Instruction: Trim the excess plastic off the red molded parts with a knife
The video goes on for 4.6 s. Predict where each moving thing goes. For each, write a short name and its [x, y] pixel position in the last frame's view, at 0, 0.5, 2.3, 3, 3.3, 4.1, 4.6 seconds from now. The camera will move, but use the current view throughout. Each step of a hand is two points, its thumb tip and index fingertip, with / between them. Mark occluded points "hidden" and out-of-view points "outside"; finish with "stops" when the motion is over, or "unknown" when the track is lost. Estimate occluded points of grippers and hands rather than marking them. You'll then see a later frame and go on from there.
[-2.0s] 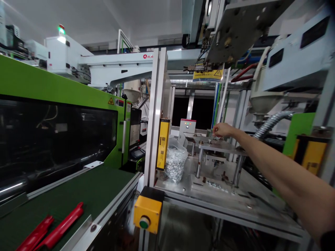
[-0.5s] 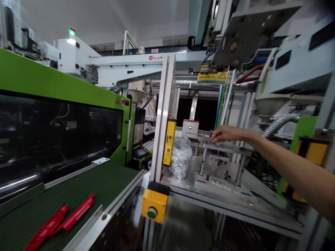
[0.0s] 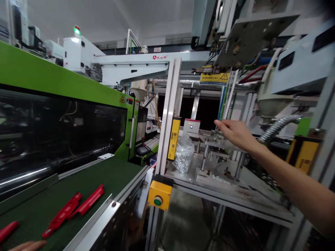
right hand: [211, 132]/[216, 135] [155, 209]/[156, 200] unknown

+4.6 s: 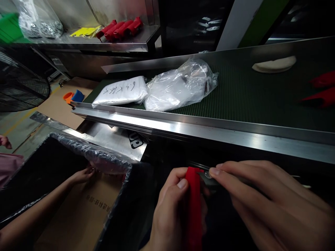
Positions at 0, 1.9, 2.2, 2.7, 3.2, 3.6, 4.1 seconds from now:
red molded plastic part: [194, 208] [192, 195] [198, 199] [209, 215] [208, 214] [213, 215] [217, 222]
cream-handled trimming knife: [215, 174] [244, 188] [272, 184] [280, 171] [269, 194] [276, 197] [294, 206]
left hand: [183, 178]/[199, 182] [209, 177]/[196, 167] [225, 200]/[203, 186] [239, 230]/[212, 200] [225, 219]/[224, 200] [224, 217]/[223, 201] [219, 208]/[236, 210]
right hand: [237, 190]/[211, 174] [260, 198]/[245, 187] [255, 194]/[236, 176] [263, 184]/[242, 165] [254, 200]/[233, 186] [262, 206]/[242, 193] [269, 211]/[261, 201]

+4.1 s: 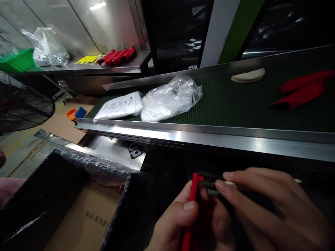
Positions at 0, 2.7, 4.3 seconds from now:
red molded plastic part: [192, 209] [227, 106] [227, 106]
red molded plastic part: hidden [321, 215] [191, 205]
cream-handled trimming knife: [236, 187] hidden [233, 196]
left hand: [193, 198]/[210, 200] [321, 180]/[314, 166] [182, 171]/[195, 174]

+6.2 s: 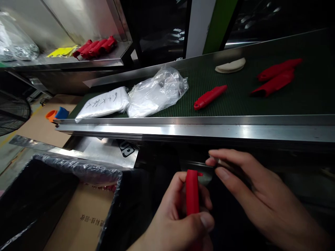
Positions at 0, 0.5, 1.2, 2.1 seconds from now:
red molded plastic part: [193, 206] [190, 202] [195, 209] [192, 223]
cream-handled trimming knife: [234, 171] [237, 180] [233, 182] [245, 180]
left hand: [213, 219]/[200, 192] [210, 209]/[200, 191] [211, 227]/[211, 196] [181, 195]/[216, 200]
right hand: [218, 172]/[210, 153] [236, 189]/[211, 174] [238, 199]/[216, 186] [244, 197]/[221, 189]

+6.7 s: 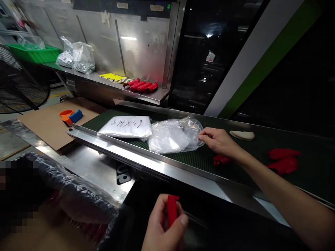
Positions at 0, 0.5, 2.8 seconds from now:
red molded plastic part: [172, 211] [184, 229] outside
small clear plastic bag: [195, 136] [204, 220] outside
left hand: [190, 208]/[180, 207] [214, 236]/[195, 223] [203, 235]/[201, 238]
right hand: [197, 137]/[200, 142] [209, 228]/[209, 244] outside

